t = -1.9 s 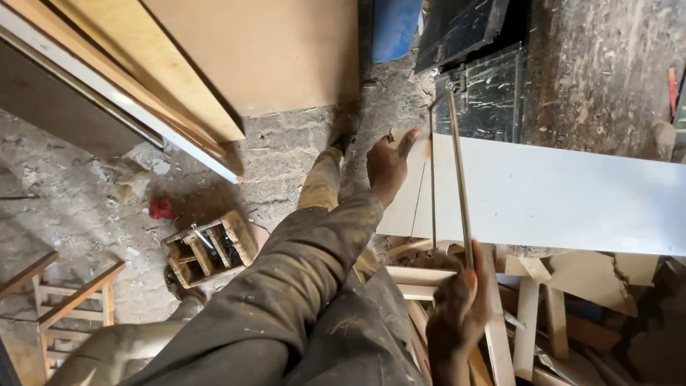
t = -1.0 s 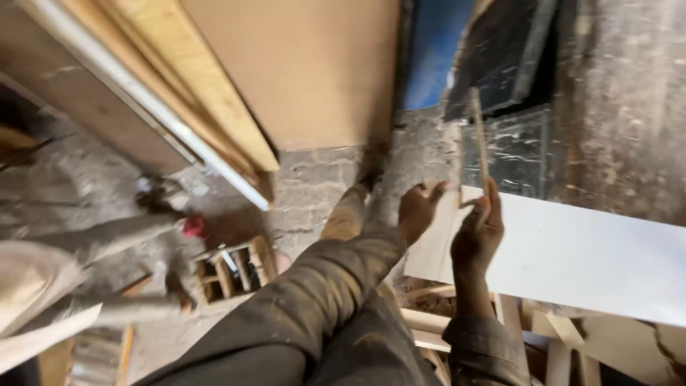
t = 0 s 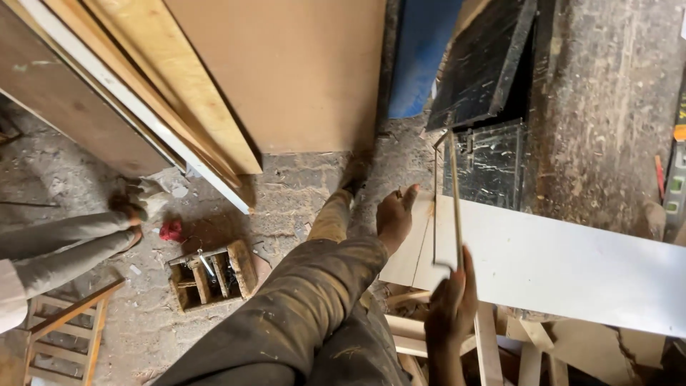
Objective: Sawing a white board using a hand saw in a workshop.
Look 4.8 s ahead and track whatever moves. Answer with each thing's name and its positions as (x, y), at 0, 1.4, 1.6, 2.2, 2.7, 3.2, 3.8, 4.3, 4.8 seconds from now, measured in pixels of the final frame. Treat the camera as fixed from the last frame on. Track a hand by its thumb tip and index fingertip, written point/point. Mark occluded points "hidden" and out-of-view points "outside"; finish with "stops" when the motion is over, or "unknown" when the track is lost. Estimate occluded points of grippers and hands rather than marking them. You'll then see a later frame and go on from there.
metal-framed hacksaw: (453, 204) (459, 160) (458, 181) (466, 224) (472, 210) (467, 211) (451, 195) (461, 196) (467, 177)
left hand: (417, 186)/(407, 208) (422, 180)/(411, 200) (423, 178)/(412, 198) (426, 172)/(412, 192) (428, 169)/(414, 186) (427, 162)/(414, 183) (418, 184)/(403, 203) (429, 154)/(414, 178) (437, 138)/(419, 161)
right hand: (463, 271)/(468, 246) (474, 214)/(473, 197) (471, 243)/(475, 221) (473, 285)/(480, 259) (480, 266)/(484, 244) (473, 269)/(475, 246) (462, 247)/(465, 229) (458, 264)/(465, 244) (466, 245)/(473, 226)

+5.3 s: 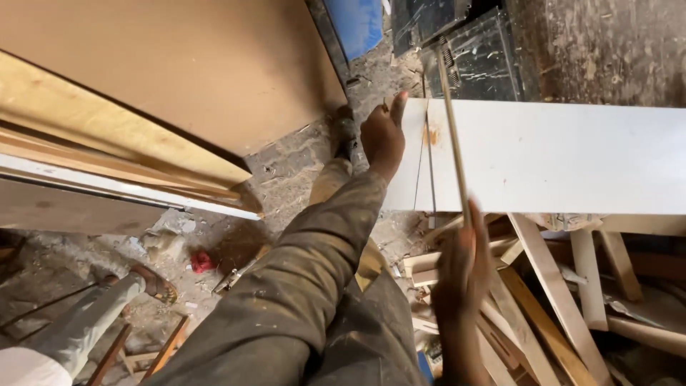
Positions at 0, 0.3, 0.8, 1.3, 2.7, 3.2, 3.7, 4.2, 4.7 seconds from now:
metal-framed hacksaw: (452, 145) (437, 82) (441, 99) (514, 5) (483, 151) (477, 142) (458, 122) (457, 124) (455, 132)
left hand: (404, 97)/(396, 125) (402, 113)/(394, 138) (406, 114)/(396, 137) (469, 28)/(448, 50) (426, 82)/(409, 106) (421, 74)/(402, 101) (405, 65)/(384, 86) (406, 58)/(387, 87) (404, 43)/(389, 82)
right hand: (470, 240)/(469, 205) (452, 137)/(453, 114) (459, 166)/(461, 140) (522, 67)/(525, 46) (502, 252)/(500, 215) (494, 244)/(494, 203) (467, 208)/(468, 175) (466, 224)/(471, 189) (455, 222)/(449, 208)

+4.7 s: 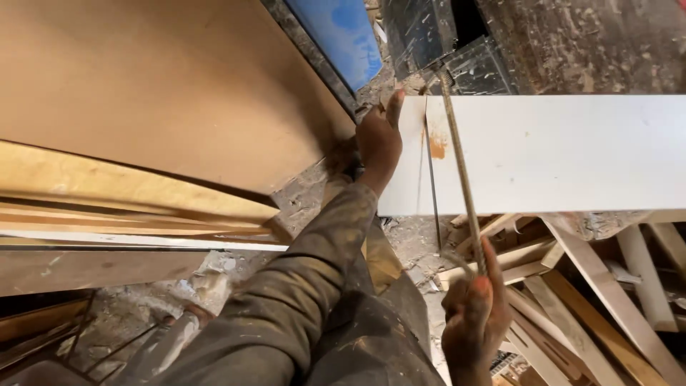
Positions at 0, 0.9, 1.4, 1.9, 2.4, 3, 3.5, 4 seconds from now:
metal-framed hacksaw: (459, 177) (452, 141) (445, 125) (428, 137) (441, 144) (452, 115) (459, 112) (465, 92)
left hand: (399, 96)/(393, 126) (400, 71)/(389, 92) (393, 73)/(382, 95) (381, 87)/(375, 109) (391, 89)/(383, 114) (399, 84)/(392, 115) (406, 55)/(399, 85) (406, 65)/(397, 97)
right hand: (472, 265)/(465, 248) (463, 253)/(468, 217) (461, 228)/(463, 192) (450, 232)/(455, 196) (464, 243)/(464, 208) (460, 204)/(467, 174) (458, 216)/(466, 184) (471, 174)/(474, 144)

